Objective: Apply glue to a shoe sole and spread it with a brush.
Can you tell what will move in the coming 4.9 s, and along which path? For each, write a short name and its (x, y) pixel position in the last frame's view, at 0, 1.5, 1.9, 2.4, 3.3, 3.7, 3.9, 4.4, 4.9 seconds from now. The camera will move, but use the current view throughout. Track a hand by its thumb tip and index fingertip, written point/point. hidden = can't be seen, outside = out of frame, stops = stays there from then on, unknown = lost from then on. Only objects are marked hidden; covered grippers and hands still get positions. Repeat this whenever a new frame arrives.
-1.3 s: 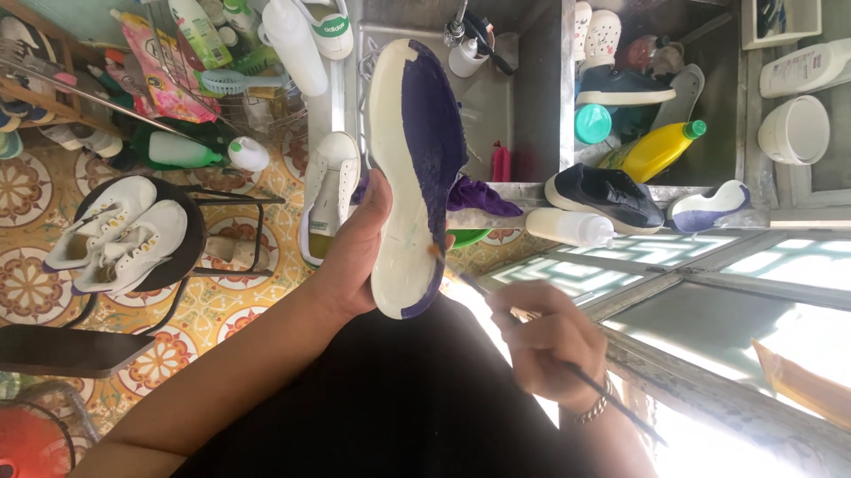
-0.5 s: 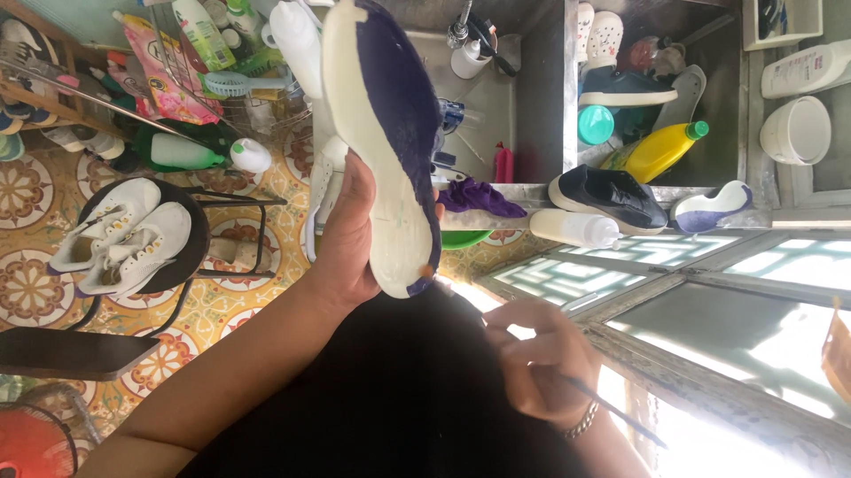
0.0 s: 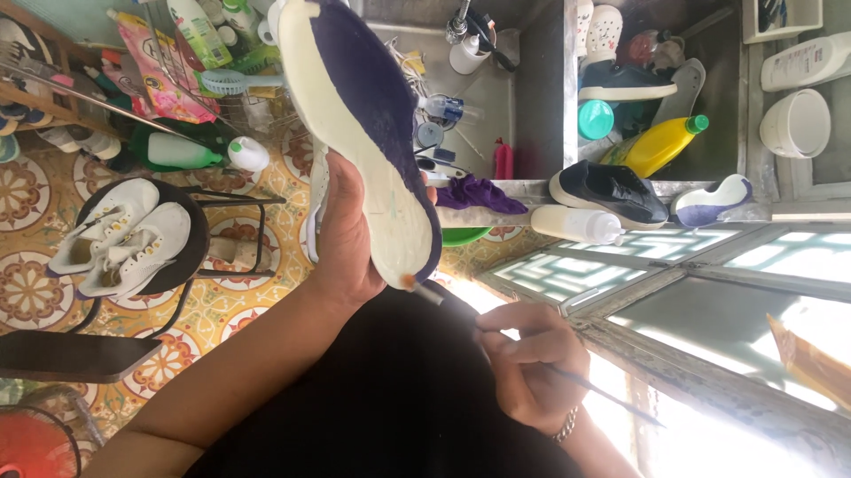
purple and white shoe sole: (368, 135) (414, 162) (404, 151) (387, 140) (405, 151) (427, 168) (439, 171) (445, 175) (474, 200)
thin blue-handled paintbrush: (529, 351) (565, 329) (552, 347) (562, 326) (548, 331) (572, 329) (554, 327) (569, 313) (642, 241)
left hand: (335, 163)/(381, 130) (387, 167)/(417, 146) (384, 164)/(416, 145) (376, 167)/(392, 132) (384, 178)/(412, 151) (373, 171)/(447, 185) (382, 172)/(446, 171) (397, 180)/(459, 194) (419, 186)/(473, 196)
right hand: (493, 333)/(512, 343) (517, 306)/(536, 315) (499, 316)/(524, 327) (518, 300)/(552, 304) (503, 310)/(532, 312) (524, 301)/(552, 304) (501, 304)/(532, 306) (523, 283)/(554, 288) (618, 219)/(638, 227)

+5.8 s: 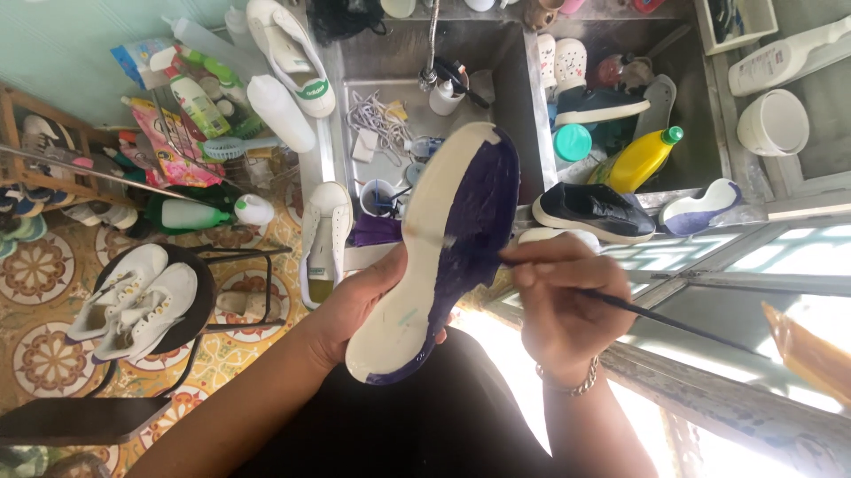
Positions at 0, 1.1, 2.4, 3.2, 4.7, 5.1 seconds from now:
purple and white shoe sole: (444, 252) (333, 178) (433, 255) (426, 245) (406, 252) (357, 208)
thin blue-handled paintbrush: (601, 296) (513, 366) (562, 186) (574, 195) (550, 221) (608, 296)
left hand: (399, 244)/(449, 262) (299, 204)/(346, 179) (390, 242)/(445, 260) (390, 234)/(434, 222) (375, 248)/(411, 221) (329, 215)/(380, 212)
right hand: (526, 265)/(548, 270) (484, 356)/(503, 356) (518, 167)/(542, 172) (539, 170)/(558, 179) (503, 198)/(520, 209) (528, 276)/(554, 286)

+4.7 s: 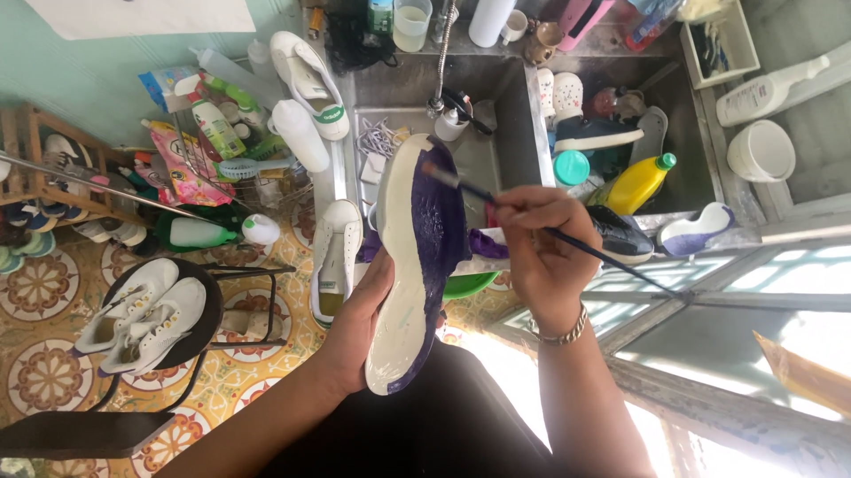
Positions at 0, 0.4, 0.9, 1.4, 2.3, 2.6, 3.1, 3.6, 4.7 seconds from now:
purple and white shoe sole: (416, 263) (370, 222) (314, 196) (287, 192) (305, 208) (344, 225) (436, 296) (508, 346) (459, 383)
thin blue-handled paintbrush: (553, 232) (609, 303) (512, 330) (520, 358) (504, 383) (533, 400) (604, 456) outside (544, 454)
left hand: (388, 258)/(420, 235) (345, 228)/(392, 226) (289, 231)/(320, 197) (260, 225)/(310, 201) (278, 236)/(333, 217) (326, 269)/(360, 231) (428, 343)/(443, 294) (473, 356)/(511, 346) (500, 314)/(496, 393)
right hand: (509, 212)/(525, 222) (533, 285)/(558, 295) (467, 327)/(491, 329) (471, 333)/(497, 340) (459, 354)/(481, 363) (490, 381)/(515, 388) (583, 444)/(603, 450) outside/(702, 457) (552, 428)/(538, 403)

